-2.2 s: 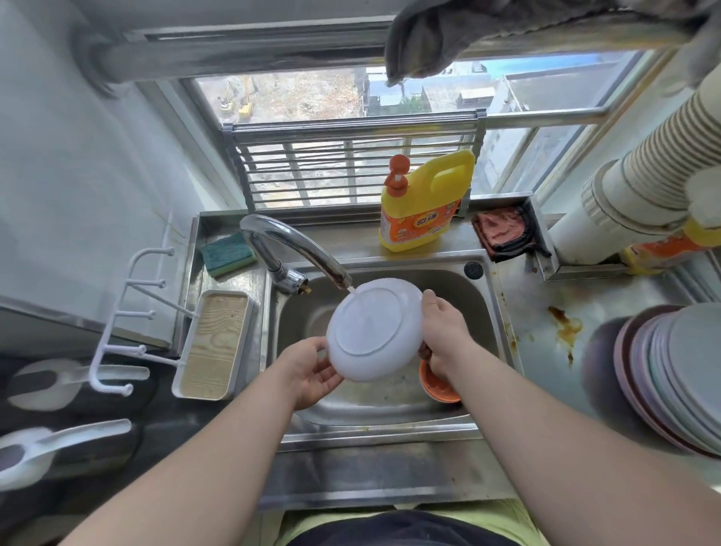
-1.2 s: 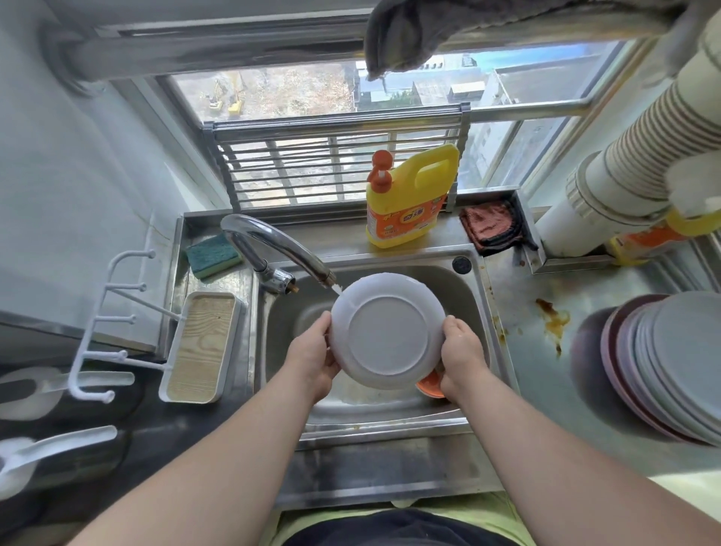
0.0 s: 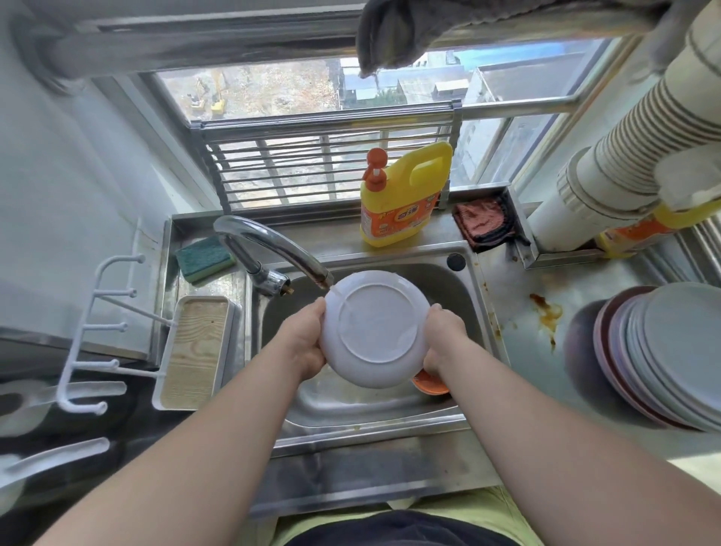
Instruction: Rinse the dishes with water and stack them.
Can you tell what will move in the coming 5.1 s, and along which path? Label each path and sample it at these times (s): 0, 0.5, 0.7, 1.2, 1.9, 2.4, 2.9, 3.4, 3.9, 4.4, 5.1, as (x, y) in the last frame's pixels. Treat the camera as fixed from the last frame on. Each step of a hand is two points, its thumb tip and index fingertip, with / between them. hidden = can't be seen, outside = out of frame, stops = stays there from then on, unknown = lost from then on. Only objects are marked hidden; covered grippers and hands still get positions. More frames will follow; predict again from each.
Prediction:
white plate: (376, 329) (327, 341) (344, 338) (393, 312) (350, 334) (398, 307) (355, 341) (360, 325) (384, 356) (517, 335) (695, 350)
left hand: (325, 300)/(343, 307) (287, 326)/(303, 327) (305, 332)/(321, 336) (341, 285)/(352, 286) (305, 309)/(311, 306) (340, 294)/(358, 302) (324, 286)/(334, 296) (317, 324)/(339, 325) (350, 376)/(365, 380) (490, 329)/(492, 330) (647, 330)/(644, 323)
right hand: (433, 311)/(417, 318) (360, 318)/(355, 320) (381, 288)/(377, 302) (463, 295)/(430, 297) (388, 291)/(378, 300) (435, 254)/(418, 265) (389, 343)/(378, 347) (405, 285)/(398, 301) (442, 341)/(433, 343) (598, 316)/(575, 318) outside

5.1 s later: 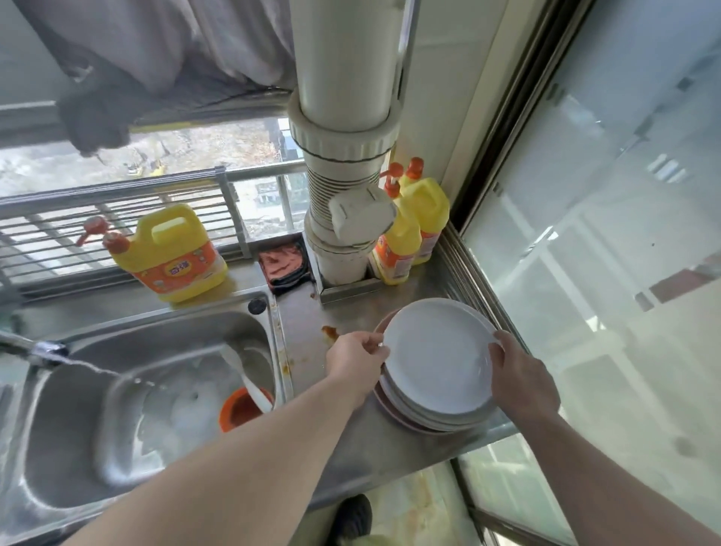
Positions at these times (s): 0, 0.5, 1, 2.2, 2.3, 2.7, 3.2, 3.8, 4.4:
white plate: (440, 356) (426, 330) stops
small orange bowl: (243, 412) (243, 412) (244, 417) (125, 403) (119, 404) (125, 383) (90, 373) (140, 371) (87, 396)
left hand: (382, 346)/(383, 339) (227, 393)/(233, 385) (222, 421)/(222, 421) (97, 381)/(115, 407) (96, 390)/(115, 414) (113, 383)/(147, 378) (78, 388)/(68, 351) (118, 396)/(137, 351) (82, 432)/(86, 366)
right hand: (499, 342)/(495, 335) (351, 330)/(345, 323) (250, 392)/(250, 374) (152, 384)/(137, 412) (143, 375)/(131, 411) (119, 365)/(132, 361) (100, 361)/(107, 359) (138, 394)/(147, 351) (104, 416)/(73, 379)

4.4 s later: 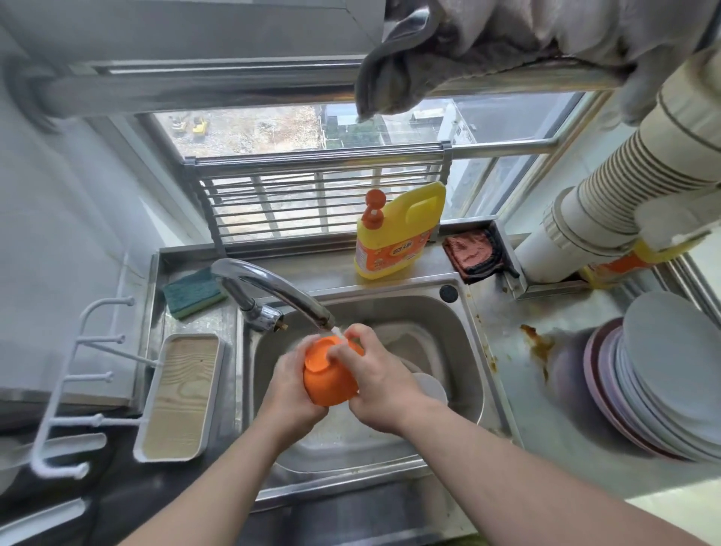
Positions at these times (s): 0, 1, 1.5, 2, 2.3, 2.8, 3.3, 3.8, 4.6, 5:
small orange bowl: (330, 370) (373, 357) (337, 354) (361, 349) (369, 353) (322, 362) (353, 352) (397, 364) (540, 351) outside
left hand: (326, 405)/(323, 339) (349, 336)/(361, 345) (311, 339)/(325, 333) (324, 323)/(348, 357) (345, 316)/(356, 334) (298, 345)/(314, 350) (342, 354)/(347, 353) (355, 356)/(386, 367) (454, 348)/(476, 364) (684, 367)/(671, 336)
right hand: (354, 394)/(330, 354) (400, 344)/(387, 354) (356, 327)/(344, 345) (389, 320)/(374, 369) (401, 335)/(372, 392) (354, 325)/(348, 368) (379, 333)/(367, 326) (409, 332)/(403, 333) (548, 318)/(524, 304) outside

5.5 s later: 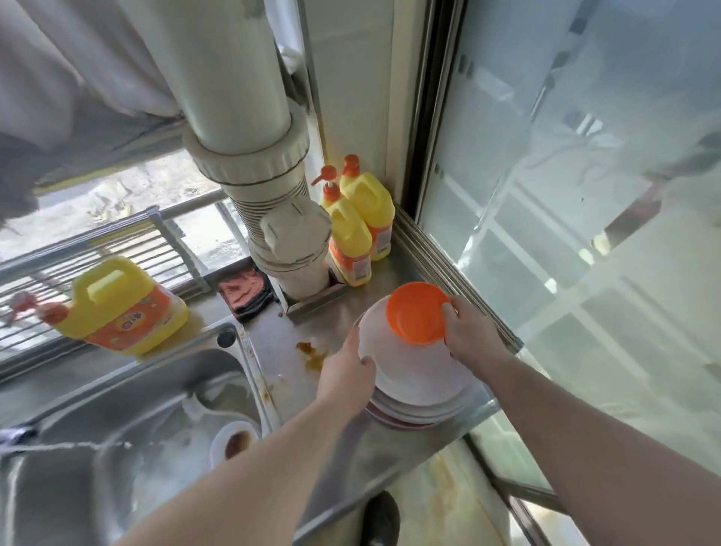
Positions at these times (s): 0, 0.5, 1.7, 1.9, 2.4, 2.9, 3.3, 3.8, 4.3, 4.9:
small orange bowl: (419, 313) (412, 328) hidden hidden hidden (353, 343) stops
small white bowl: (234, 446) (234, 446) (206, 459) (166, 448) (85, 450) (96, 450) (99, 441) (117, 416) (95, 449) (101, 451)
left hand: (361, 357)/(360, 317) (317, 358)/(316, 345) (179, 470)/(176, 464) (139, 453)/(143, 451) (43, 481)/(60, 442) (64, 446)/(99, 443) (32, 461)/(44, 443) (56, 444)/(78, 438) (61, 449)/(70, 434) (71, 447)/(109, 456)
right hand: (447, 302)/(438, 310) (427, 303)/(433, 289) (224, 444)/(220, 427) (180, 429)/(178, 424) (100, 421)/(90, 440) (95, 413)/(99, 434) (93, 413)/(108, 401) (122, 398)/(133, 379) (125, 433)/(114, 446) (111, 416)/(106, 433)

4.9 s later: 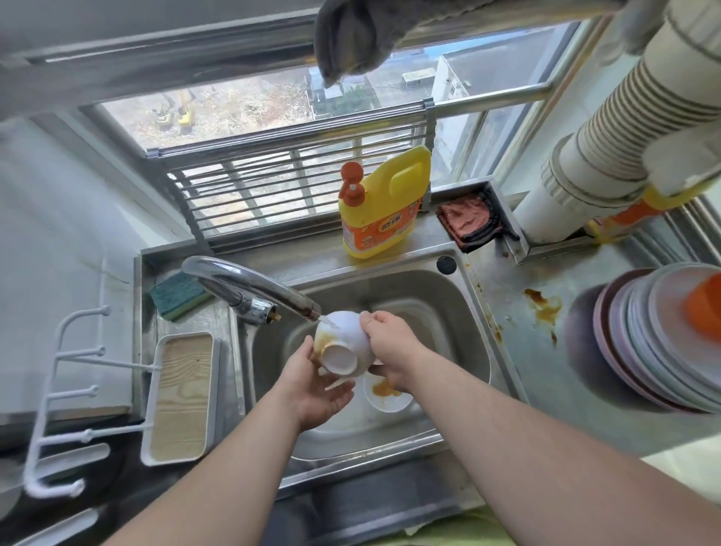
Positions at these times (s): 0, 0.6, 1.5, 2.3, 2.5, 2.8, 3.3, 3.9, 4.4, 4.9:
small white bowl: (344, 344) (359, 339) (341, 354) (352, 332) (367, 330) (378, 315) hidden hidden (348, 375) (324, 386)
left hand: (317, 333)/(345, 350) (339, 332)/(346, 333) (320, 348)/(329, 347) (328, 327)/(348, 329) (347, 327)/(359, 327) (354, 354)/(355, 327) (340, 313)/(339, 308) (345, 306)/(352, 319) (316, 334)/(318, 322) (316, 402)/(328, 384)
right hand: (362, 315)/(359, 329) (380, 310)/(367, 325) (354, 326)/(347, 328) (378, 329)/(372, 329) (388, 334)/(381, 330) (404, 350)/(397, 329) (378, 328)/(372, 317) (347, 356)/(344, 354) (370, 354)/(356, 341) (342, 360)/(341, 364)

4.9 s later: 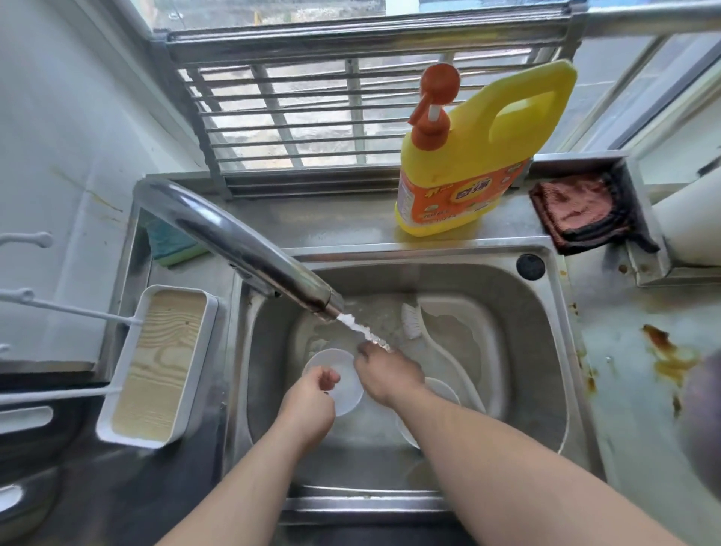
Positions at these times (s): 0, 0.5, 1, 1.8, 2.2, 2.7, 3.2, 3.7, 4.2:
small white bowl: (335, 382) (389, 350) (378, 334) (370, 361) (360, 350) (337, 359) (365, 346) (405, 344) (477, 336)
left hand: (320, 403)/(340, 384) (384, 400)/(383, 390) (342, 322)/(360, 323) (328, 368)/(362, 367) (356, 332)/(374, 344) (332, 350)/(357, 331) (354, 360)/(365, 321) (358, 304)/(395, 317) (411, 354)/(398, 350)
right hand: (362, 357)/(360, 360) (421, 365)/(398, 354) (432, 346)/(413, 357) (392, 329)/(391, 327) (386, 298)/(376, 308) (357, 310)/(372, 358) (396, 331)/(383, 321) (421, 315)/(434, 285) (479, 335)/(514, 290)

